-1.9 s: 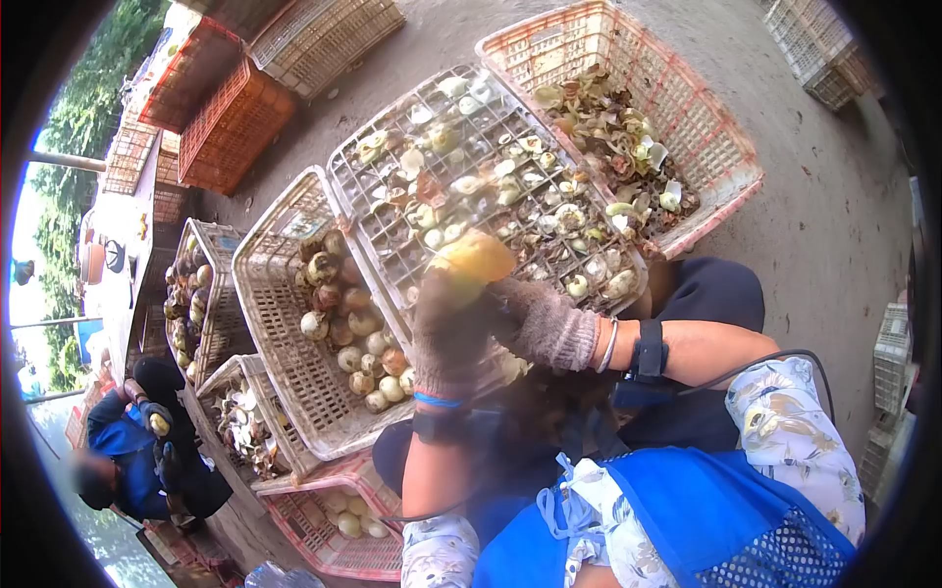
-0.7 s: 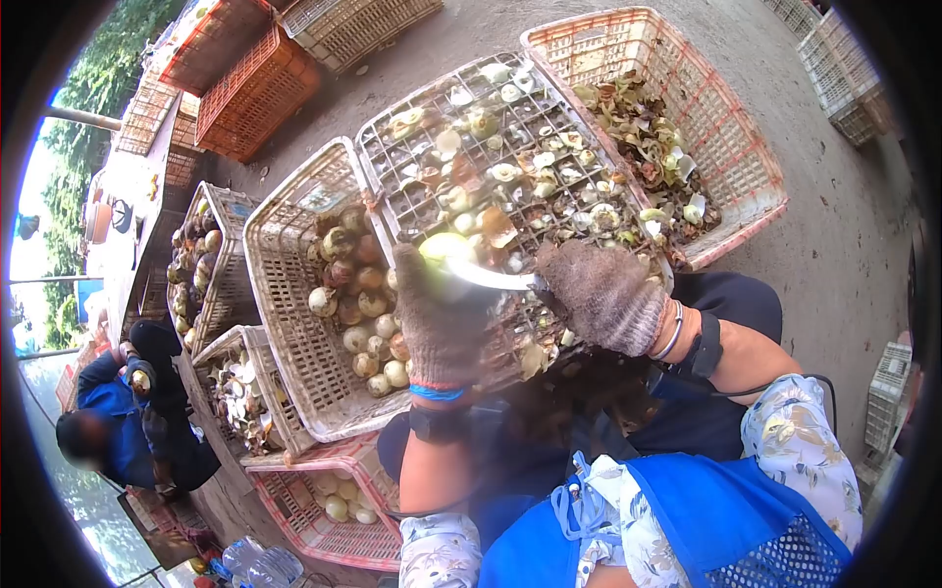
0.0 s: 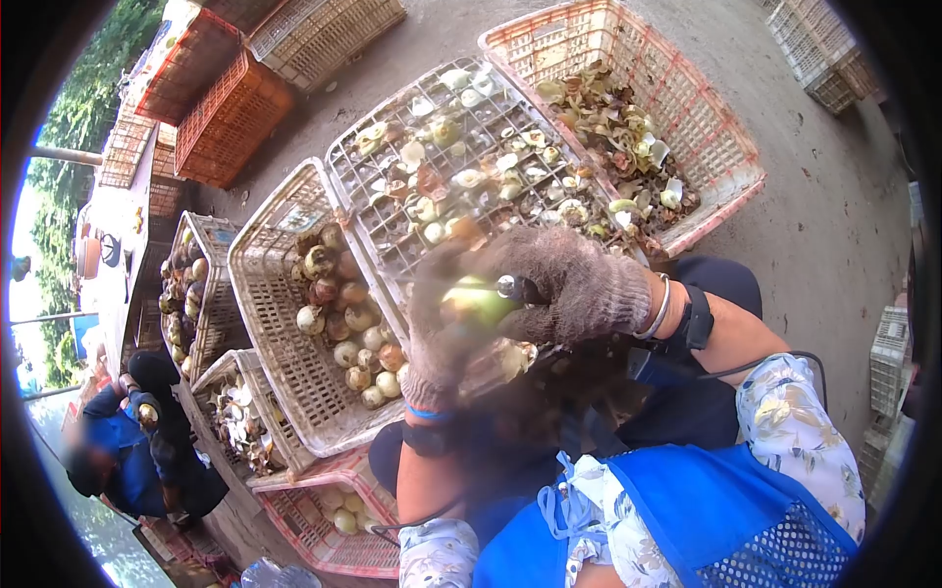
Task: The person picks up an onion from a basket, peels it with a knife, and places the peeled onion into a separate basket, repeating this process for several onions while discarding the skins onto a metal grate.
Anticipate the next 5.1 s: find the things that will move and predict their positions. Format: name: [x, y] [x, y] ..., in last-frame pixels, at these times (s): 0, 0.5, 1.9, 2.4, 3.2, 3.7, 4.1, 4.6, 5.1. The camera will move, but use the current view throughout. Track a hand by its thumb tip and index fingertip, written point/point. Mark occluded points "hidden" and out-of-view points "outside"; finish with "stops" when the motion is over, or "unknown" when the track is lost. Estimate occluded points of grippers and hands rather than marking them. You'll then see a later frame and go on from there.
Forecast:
curved knife: [505, 285] [524, 160] [511, 226] [455, 228] [486, 257] [462, 214] [488, 263] [480, 198] [515, 192]
yellow-green onion: [474, 303] [468, 282] [479, 290] [452, 287] [445, 268] [455, 285] [462, 275] [461, 290] [281, 465]
left hand: [475, 299]/[455, 250] [464, 279]/[457, 245] [471, 288]/[467, 250] [427, 273]/[444, 255] [432, 260]/[443, 249] [448, 262]/[454, 235] [475, 287]/[447, 252] [483, 289]/[454, 258] [264, 468]/[271, 448]
right hand: [505, 329]/[477, 274] [503, 246]/[494, 238] [509, 256]/[503, 237] [469, 292]/[452, 254] [486, 257]/[478, 245] [463, 304]/[454, 256] [465, 305]/[461, 244] [476, 273]/[467, 239] [512, 208]/[506, 166]

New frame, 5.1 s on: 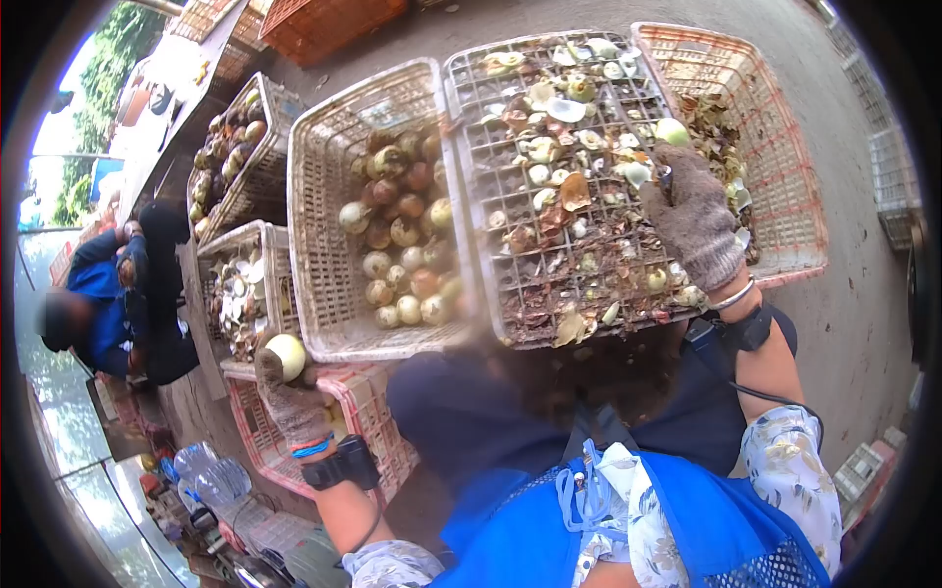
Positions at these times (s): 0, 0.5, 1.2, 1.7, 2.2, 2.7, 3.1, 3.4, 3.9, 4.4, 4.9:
curved knife: [659, 171] [604, 177] [610, 194] [621, 213] [613, 216] [702, 145] [637, 195] [610, 228] [603, 241] [668, 148] [598, 237]
large yellow-brown onion: hidden hidden [376, 161] [563, 195] [615, 196] [649, 216] [606, 194] [597, 207] [602, 216] [599, 238] [589, 215]
left hand: [266, 355]/[278, 335] [418, 220]/[413, 190] [373, 168]/[382, 153] [603, 224]/[570, 163] [643, 232]/[615, 171] [659, 274]/[648, 164] [631, 239]/[600, 157] [612, 256]/[618, 211] [619, 245]/[618, 216] [622, 255]/[612, 212] [607, 255]/[598, 210]
right hand: [651, 184]/[661, 145] [616, 209]/[617, 165] [614, 223]/[613, 184] [651, 243]/[656, 206] [664, 226]/[663, 210] [686, 205]/[664, 183] [669, 221]/[670, 201] [659, 241]/[654, 206] [653, 231]/[644, 202] [693, 187]/[693, 173] [653, 237]/[651, 224]

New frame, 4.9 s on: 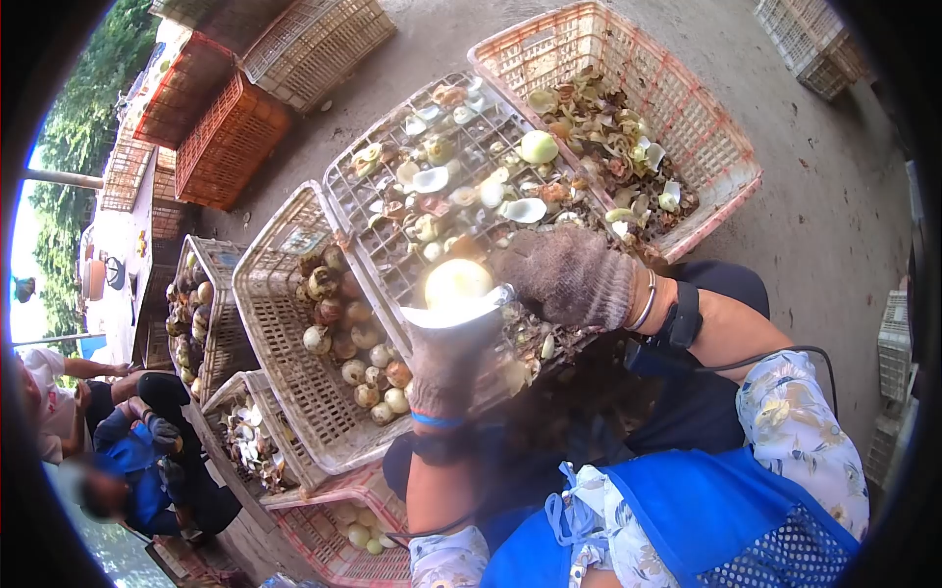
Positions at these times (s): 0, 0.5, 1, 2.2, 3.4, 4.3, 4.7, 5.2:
curved knife: [468, 310] [492, 203] [519, 210] [503, 278] [460, 301] [482, 275] [498, 256] [468, 235]
large yellow-brown onion: [459, 290] [449, 298] [449, 295] [417, 286] [382, 298] [440, 300] [463, 298] [478, 307]
left hand: [491, 316]/[466, 280] [503, 320]/[446, 251] [477, 304]/[438, 255] [471, 313]/[430, 263] [338, 305]/[391, 273] [432, 306]/[446, 271] [468, 302]/[477, 274] [515, 320]/[491, 278]
right hand: [523, 282]/[515, 271] [496, 259]/[502, 278] [513, 247]/[510, 222] [494, 316]/[490, 290] [497, 318]/[498, 296] [474, 308]/[454, 264] [494, 286]/[489, 273] [495, 296]/[497, 276]

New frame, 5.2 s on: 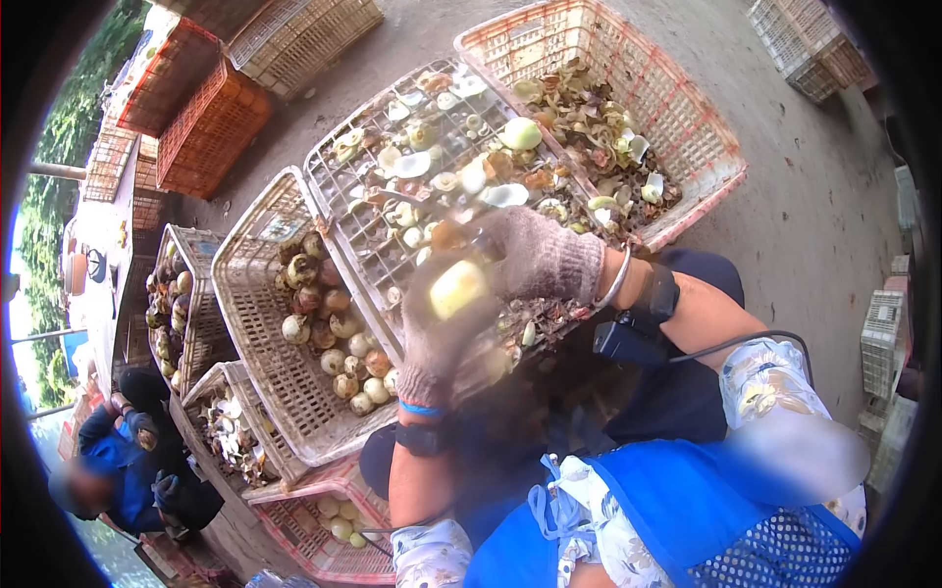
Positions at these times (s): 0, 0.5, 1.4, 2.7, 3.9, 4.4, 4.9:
curved knife: [449, 218] [476, 140] [497, 242] [503, 120] [489, 204] [491, 198] [464, 234]
large yellow-brown onion: [459, 290] [417, 275] [432, 255] [434, 261] hidden hidden hidden
pale white onion: hidden [358, 345] [358, 345] [358, 345] [358, 345] [347, 344] [332, 343]
left hand: [497, 302]/[472, 260] [461, 288]/[432, 249] [454, 257]/[437, 233] [440, 260]/[429, 230] [295, 431]/[276, 426] [356, 335]/[352, 345] [324, 351]/[323, 333]
right hand: [476, 280]/[478, 260] [503, 171]/[502, 136] [471, 241]/[467, 210] [485, 155]/[498, 106] [487, 226]/[480, 189] [494, 231]/[480, 204] [463, 252]/[456, 228]

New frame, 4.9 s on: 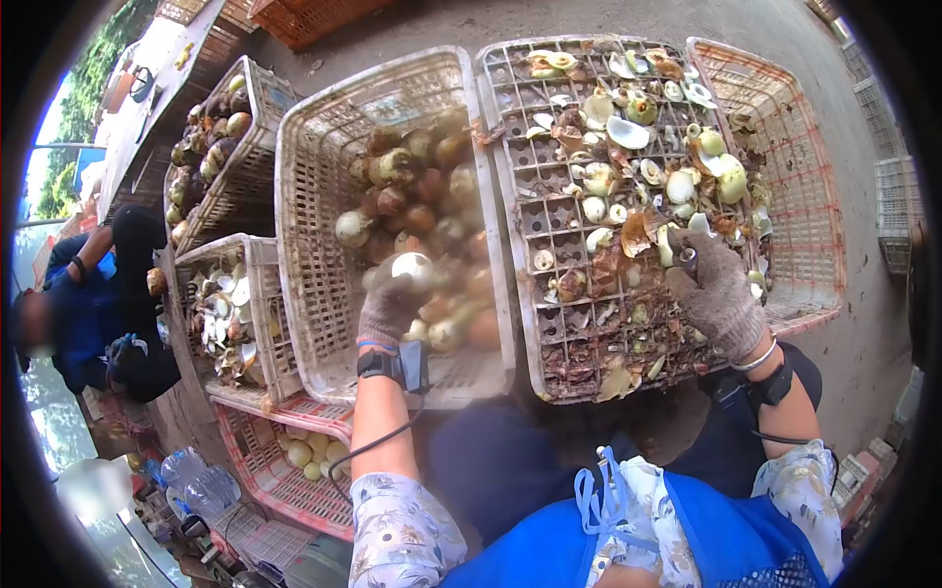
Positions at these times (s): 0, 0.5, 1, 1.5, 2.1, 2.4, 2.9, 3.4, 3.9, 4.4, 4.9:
curved knife: [686, 253] [743, 340] [733, 326] [817, 252] [779, 323] [718, 326] [772, 256] [730, 267] [682, 265] [678, 272] [836, 293]
pale white onion: [412, 272] [695, 302] [739, 306] [761, 327] [747, 322] [737, 306] [715, 319] hidden hidden hidden hidden
orange-brown onion: [436, 307] [436, 307] [436, 307] [436, 307] [436, 307] [436, 307] [436, 307] [436, 307] [425, 295] [412, 280] [767, 372]
left hand: [405, 279]/[405, 255] [721, 370]/[693, 262] [755, 327]/[745, 284] [755, 362]/[782, 271] [748, 352]/[777, 277] [756, 348]/[732, 253] [740, 356]/[715, 253] [313, 463]/[275, 455] [446, 301]/[434, 283] [423, 281]/[417, 261] [765, 446]/[769, 306]
right hand: [677, 270]/[677, 240] [763, 345]/[778, 307] [768, 322]/[780, 282] [805, 310]/[766, 291] [752, 362]/[763, 308] [751, 337]/[761, 293] [764, 276]/[767, 253] [713, 286]/[719, 270] [680, 289]/[679, 267] [664, 296]/[662, 273] [793, 393]/[768, 359]

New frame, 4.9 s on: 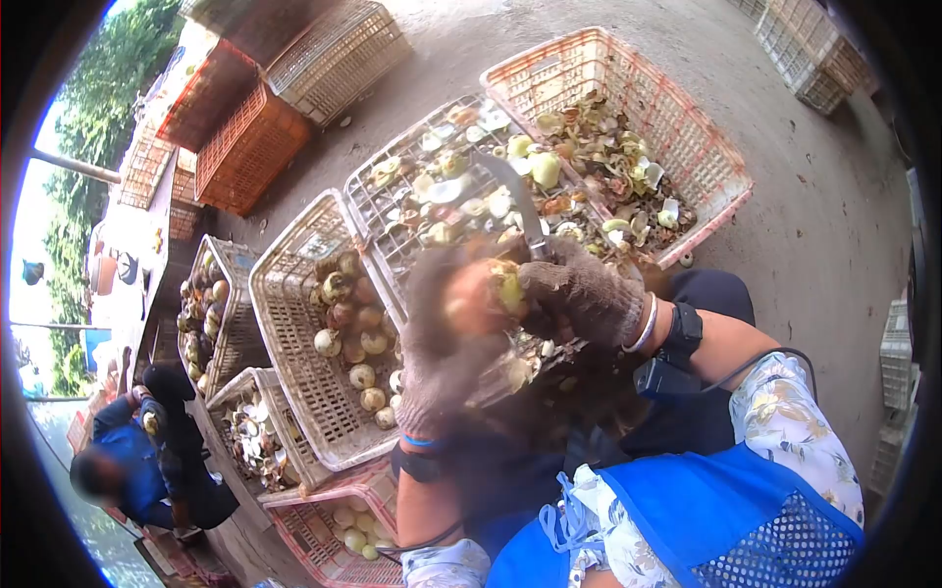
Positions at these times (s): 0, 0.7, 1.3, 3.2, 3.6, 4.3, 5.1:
curved knife: [521, 203] [502, 295] [559, 192] [536, 282] [507, 233] [515, 220] [539, 244]
orange-brown onion: [483, 297] [494, 283] [520, 310] [500, 295] [502, 294] [510, 281] [513, 282]
left hand: [507, 348]/[454, 257] [523, 293]/[519, 279] [547, 323]/[520, 270] [539, 310]/[495, 269] [532, 307]/[496, 267] [540, 310]/[506, 251] [531, 292]/[510, 256]
right hand: [510, 298]/[497, 287] [557, 284]/[536, 257] [587, 222]/[581, 214] [539, 311]/[528, 274] [534, 309]/[531, 276] [521, 274]/[522, 271] [533, 268]/[524, 248]

